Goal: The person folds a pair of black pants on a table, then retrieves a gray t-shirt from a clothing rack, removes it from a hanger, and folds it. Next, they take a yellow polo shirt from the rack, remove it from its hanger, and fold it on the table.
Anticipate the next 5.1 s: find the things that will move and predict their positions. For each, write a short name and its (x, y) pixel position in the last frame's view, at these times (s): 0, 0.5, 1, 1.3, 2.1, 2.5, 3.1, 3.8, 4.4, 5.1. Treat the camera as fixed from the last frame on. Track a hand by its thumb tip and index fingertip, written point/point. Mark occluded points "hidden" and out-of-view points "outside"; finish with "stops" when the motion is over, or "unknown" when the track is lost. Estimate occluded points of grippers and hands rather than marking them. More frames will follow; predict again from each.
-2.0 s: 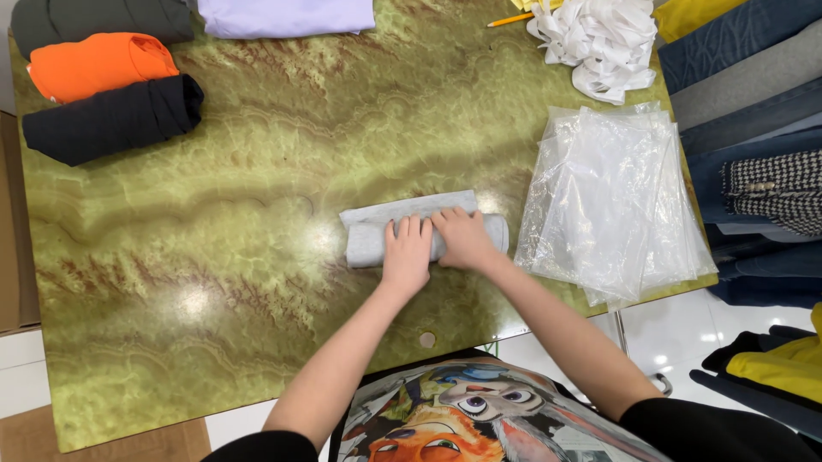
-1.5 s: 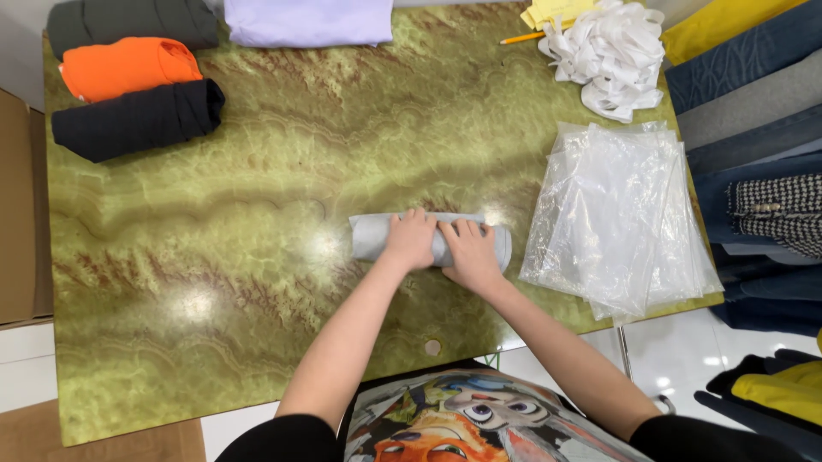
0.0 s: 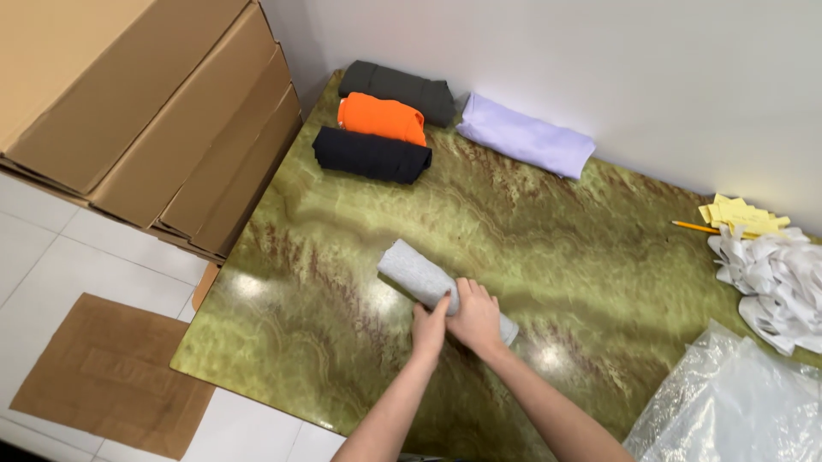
light gray rolled t-shirt: (446, 293) (442, 220) (409, 68) (406, 82) (406, 92) (406, 92) hidden hidden hidden hidden
left hand: (452, 294)/(427, 300) (451, 204)/(429, 207) (413, 36)/(397, 64) (407, 54)/(396, 87) (471, 181)/(466, 189) (608, 387)/(594, 378) outside outside outside outside
right hand: (442, 311)/(457, 288) (437, 250)/(456, 211) (432, 128)/(457, 76) (472, 206)/(480, 181) (528, 284)/(530, 271) (647, 410)/(655, 401) outside unknown

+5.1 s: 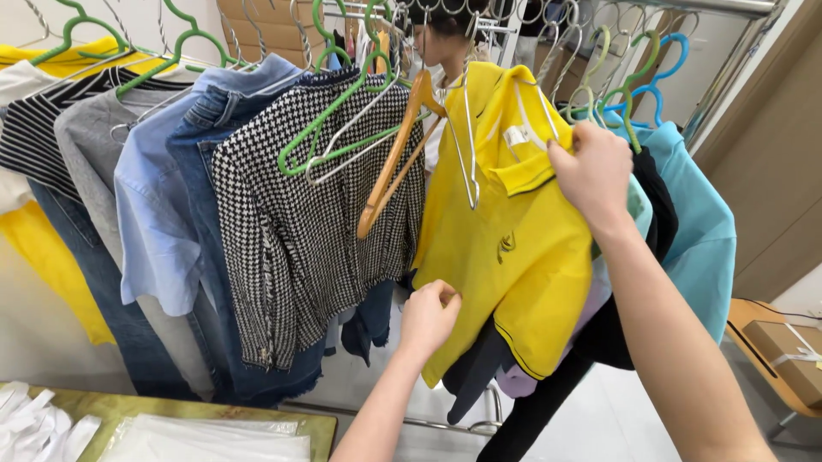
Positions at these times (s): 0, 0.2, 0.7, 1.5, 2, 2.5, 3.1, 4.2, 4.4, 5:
yellow polo shirt: (507, 237) (524, 285) outside outside outside outside outside outside outside outside
silver wire hanger: (527, 113) (543, 160) (564, 405) outside outside outside outside (477, 392) (539, 407) (571, 317)
left hand: (457, 297)/(453, 296) (455, 301)/(450, 303) (522, 398)/(486, 336) outside outside outside outside outside outside (414, 441)/(385, 458)
right hand: (551, 148)/(574, 154) (579, 210)/(601, 220) (631, 443)/(638, 443) outside outside (538, 419)/(518, 454) (576, 392)/(550, 429) (628, 347)/(568, 376) (684, 330)/(613, 363) (617, 208)/(591, 262)

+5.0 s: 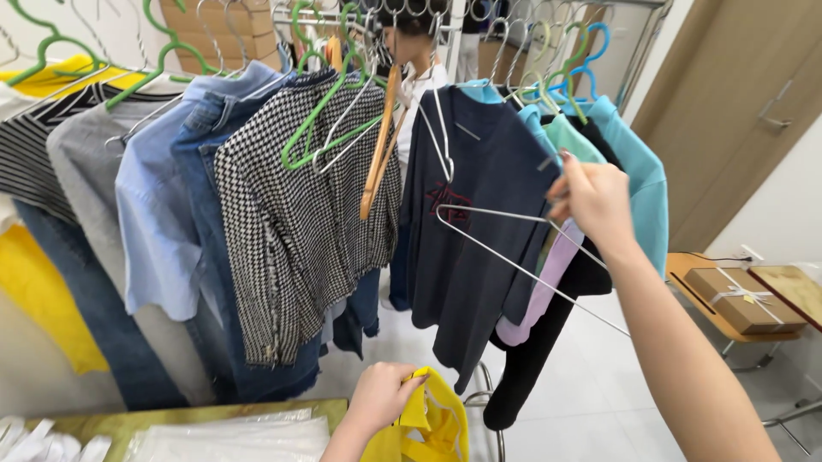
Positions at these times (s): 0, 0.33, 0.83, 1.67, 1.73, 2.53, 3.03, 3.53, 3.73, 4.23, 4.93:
yellow polo shirt: (424, 424) (446, 378) (449, 316) (434, 312) (437, 312) (422, 347) (372, 406) outside outside outside hidden
silver wire hanger: (539, 244) (509, 188) (495, 135) (481, 115) (482, 116) (472, 128) hidden hidden hidden hidden hidden
left hand: (426, 374)/(404, 391) (433, 334)/(430, 339) (438, 291)/(431, 303) (427, 295)/(417, 310) (428, 294)/(422, 307) (410, 295)/(403, 308) (359, 341)/(353, 344) outside outside unknown
right hand: (563, 153)/(549, 198) (512, 96)/(501, 141) (493, 34)/(480, 75) outside/(489, 29) outside/(487, 31) (499, 49)/(503, 68) (448, 387)/(419, 339) outside/(400, 461) (419, 431)/(413, 435) outside outside

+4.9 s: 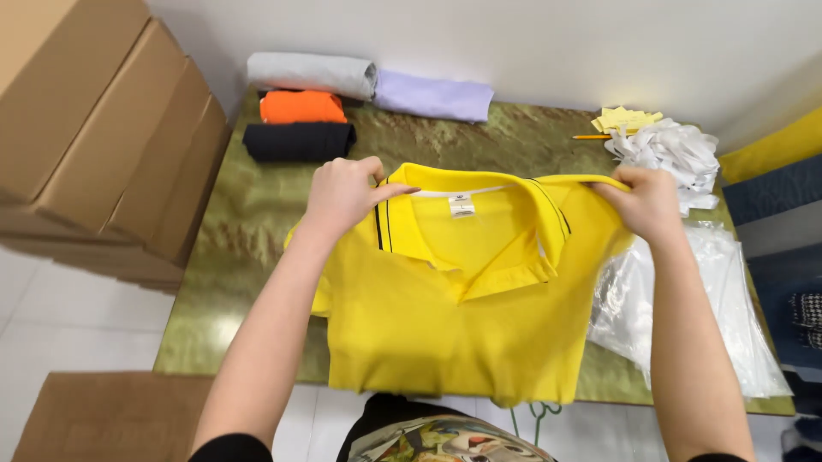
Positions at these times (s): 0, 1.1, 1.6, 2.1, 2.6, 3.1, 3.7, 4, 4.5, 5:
yellow polo shirt: (456, 289) (464, 265) (467, 252) (466, 247) (462, 254) (406, 245) (395, 266) (403, 263) (446, 218) (448, 226)
left hand: (410, 189)/(373, 186) (329, 220)/(323, 205) (357, 198)/(344, 184) (376, 208)/(362, 193) (374, 215)/(359, 197) (344, 201)/(341, 201) (321, 229)/(295, 216) (330, 224)/(322, 218) (388, 161)/(372, 144) (405, 253)/(398, 231)
right hand: (594, 183)/(615, 198) (570, 206)/(591, 197) (576, 197)/(584, 198) (531, 205)/(543, 187) (521, 216)/(531, 212) (419, 171)/(422, 152) (423, 214)/(449, 200) (436, 214)/(444, 213) (490, 142)/(502, 146) (510, 285)/(518, 282)

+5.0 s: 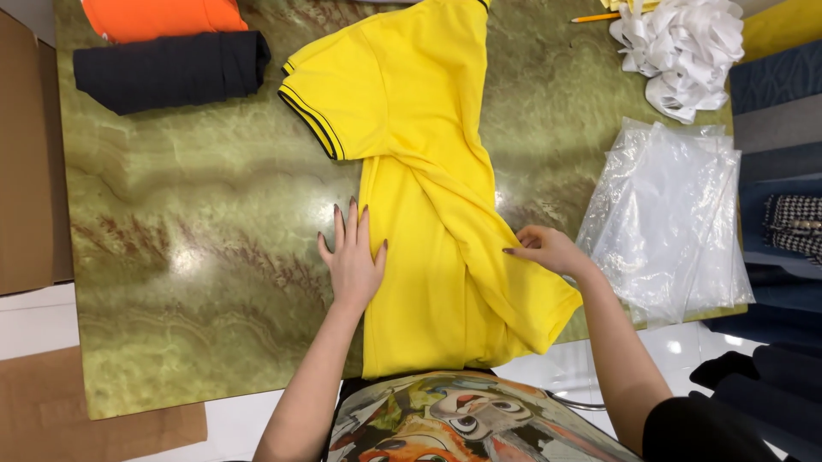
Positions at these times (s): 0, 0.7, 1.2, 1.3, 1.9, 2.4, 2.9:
yellow polo shirt: (430, 193) (443, 241) (440, 247) (443, 260) (407, 246) (372, 243) (348, 271)
left hand: (382, 242)/(368, 212) (414, 298)/(410, 313) (421, 324)/(418, 330) (409, 336)/(408, 340) (343, 341)/(338, 337) (254, 326)/(258, 324) (212, 304)/(214, 307)
right hand: (510, 258)/(517, 247) (437, 353)/(432, 327) (468, 359)/(465, 348) (456, 392)/(455, 378) (463, 255)/(485, 242) (445, 285)/(444, 292) (456, 189)/(472, 162)

